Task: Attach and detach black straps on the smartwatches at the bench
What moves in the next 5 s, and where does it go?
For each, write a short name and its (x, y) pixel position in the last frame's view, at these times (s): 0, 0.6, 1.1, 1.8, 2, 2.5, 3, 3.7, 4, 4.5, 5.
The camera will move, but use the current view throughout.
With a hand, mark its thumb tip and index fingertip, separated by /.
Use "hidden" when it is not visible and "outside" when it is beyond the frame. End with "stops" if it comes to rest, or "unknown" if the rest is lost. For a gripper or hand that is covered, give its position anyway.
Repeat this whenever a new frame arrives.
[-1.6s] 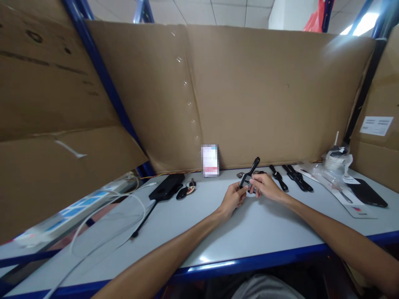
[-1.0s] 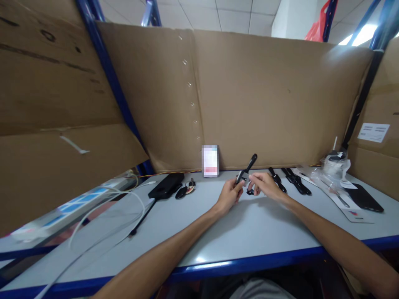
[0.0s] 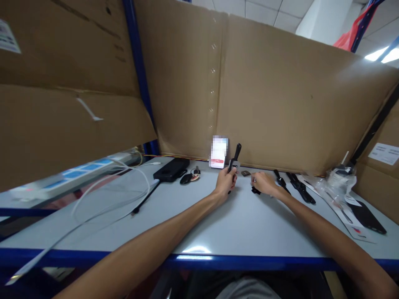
black smartwatch with strap: (234, 165) (244, 177) (252, 182) (252, 189) (255, 184) (255, 181) (255, 182) stops
small black watch piece: (255, 189) (255, 188) (262, 178) (255, 187) hidden hidden hidden hidden hidden hidden hidden
left hand: (239, 166)/(237, 172) (246, 179)/(246, 183) (249, 180)/(252, 191) (259, 191)/(253, 197) (258, 188)/(253, 194) stops
right hand: (253, 182)/(252, 182) (256, 194)/(261, 194) (263, 177)/(267, 178) (255, 184)/(254, 184) (264, 180)/(263, 182) (276, 199)/(271, 194) (275, 195)/(270, 192) (269, 187)/(269, 188) (261, 183)/(261, 183) (260, 184)/(260, 186) (262, 187)/(253, 184)

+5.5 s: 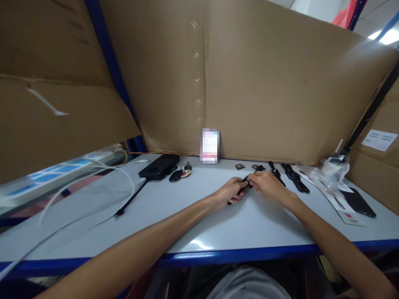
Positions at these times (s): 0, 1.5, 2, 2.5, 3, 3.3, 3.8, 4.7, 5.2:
left hand: (253, 183)/(246, 188) (249, 191)/(243, 191) stops
right hand: (254, 182)/(250, 186) (247, 181)/(252, 189) (247, 181)/(255, 190) (249, 180)/(257, 188) (249, 178)/(251, 184) (255, 191)/(250, 177) (253, 192)/(251, 183) (254, 191)/(251, 184) (256, 186)/(253, 191)

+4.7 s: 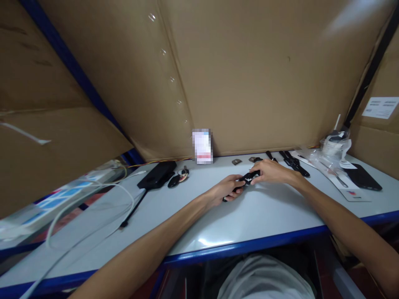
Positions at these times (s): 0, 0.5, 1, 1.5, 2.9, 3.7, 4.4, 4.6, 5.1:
black smartwatch with strap: (247, 178) (246, 178) (246, 180) (246, 178) (243, 165) (237, 161) stops
left hand: (247, 184)/(245, 183) (248, 183)/(245, 183) (247, 183)/(245, 182) (248, 183)/(245, 183) (249, 171)/(244, 176) (236, 165)/(236, 169) (245, 171)/(238, 176) (245, 169)/(242, 176) (243, 167)/(238, 178)
right hand: (252, 183)/(249, 176) (253, 178)/(251, 183) (252, 175)/(252, 180) (252, 176)/(255, 182) (245, 157)/(248, 170) (242, 171)/(246, 165) (244, 167)/(249, 163) (244, 169)/(249, 164) (243, 170)/(248, 166)

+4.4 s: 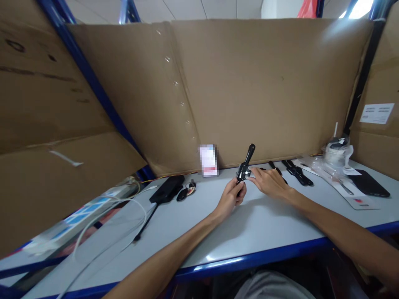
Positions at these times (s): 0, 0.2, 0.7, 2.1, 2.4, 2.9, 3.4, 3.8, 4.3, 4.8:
left hand: (248, 182)/(242, 187) (248, 180)/(246, 187) (246, 179)/(242, 190) (243, 177)/(240, 188) (245, 180)/(244, 188) (245, 181)/(247, 186) (247, 180)/(248, 182) (245, 174)/(245, 187) (247, 176)/(250, 188) (244, 173)/(249, 186)
right hand: (247, 179)/(253, 174) (247, 180)/(252, 175) (247, 181)/(252, 177) (247, 177)/(252, 175) (246, 177)/(252, 178) (249, 176)/(251, 178) (251, 173)/(249, 180) (249, 174)/(248, 183) (243, 173)/(246, 183) (259, 157)/(257, 166)

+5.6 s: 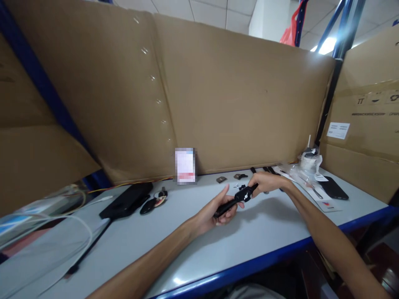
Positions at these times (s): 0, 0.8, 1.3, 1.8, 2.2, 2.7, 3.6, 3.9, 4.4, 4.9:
black smartwatch with strap: (243, 194) (270, 173) (264, 175) stops
black smartwatch with strap: (274, 177) (274, 177) (274, 177) (274, 177) (276, 177) (261, 188) (228, 212) stops
small grey metal plate: (238, 176) (238, 176) (238, 176) (238, 176) (238, 176) (238, 176) (238, 176) (238, 176) (222, 179) (233, 191)
left hand: (231, 183)/(242, 205) (234, 188)/(234, 198) (234, 191)/(234, 198) (229, 189)/(229, 195) (230, 189)/(229, 195) (223, 184)/(224, 189) (217, 189)/(223, 189) (217, 191)/(225, 190) (214, 188)/(222, 188) (219, 193)/(225, 190)
right hand: (253, 197)/(255, 195) (272, 180)/(272, 181) (269, 180)/(268, 178) (277, 180)/(281, 181) (276, 181)/(275, 180) unknown

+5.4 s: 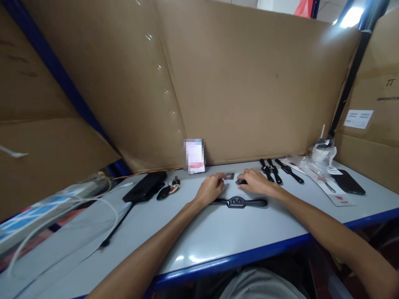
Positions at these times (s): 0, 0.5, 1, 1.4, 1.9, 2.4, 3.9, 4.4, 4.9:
black smartwatch with strap: (236, 202) (236, 203) (239, 199) (237, 188) (227, 177) (232, 177) (232, 176) (231, 176) hidden
small grey metal plate: (241, 181) (247, 181) (247, 174) (252, 159) (237, 180) (237, 180) (232, 175) (232, 175) hidden
left hand: (222, 183)/(228, 180) (234, 191)/(238, 192) (236, 199)/(235, 199) (236, 189)/(233, 192) (231, 176)/(230, 181) (233, 175)/(230, 186) stops
right hand: (239, 185)/(238, 180) (248, 184)/(249, 181) (247, 176)/(248, 174) (250, 159)/(252, 159) (236, 180)/(242, 182) (235, 180)/(240, 183) (249, 167)/(246, 175) unknown

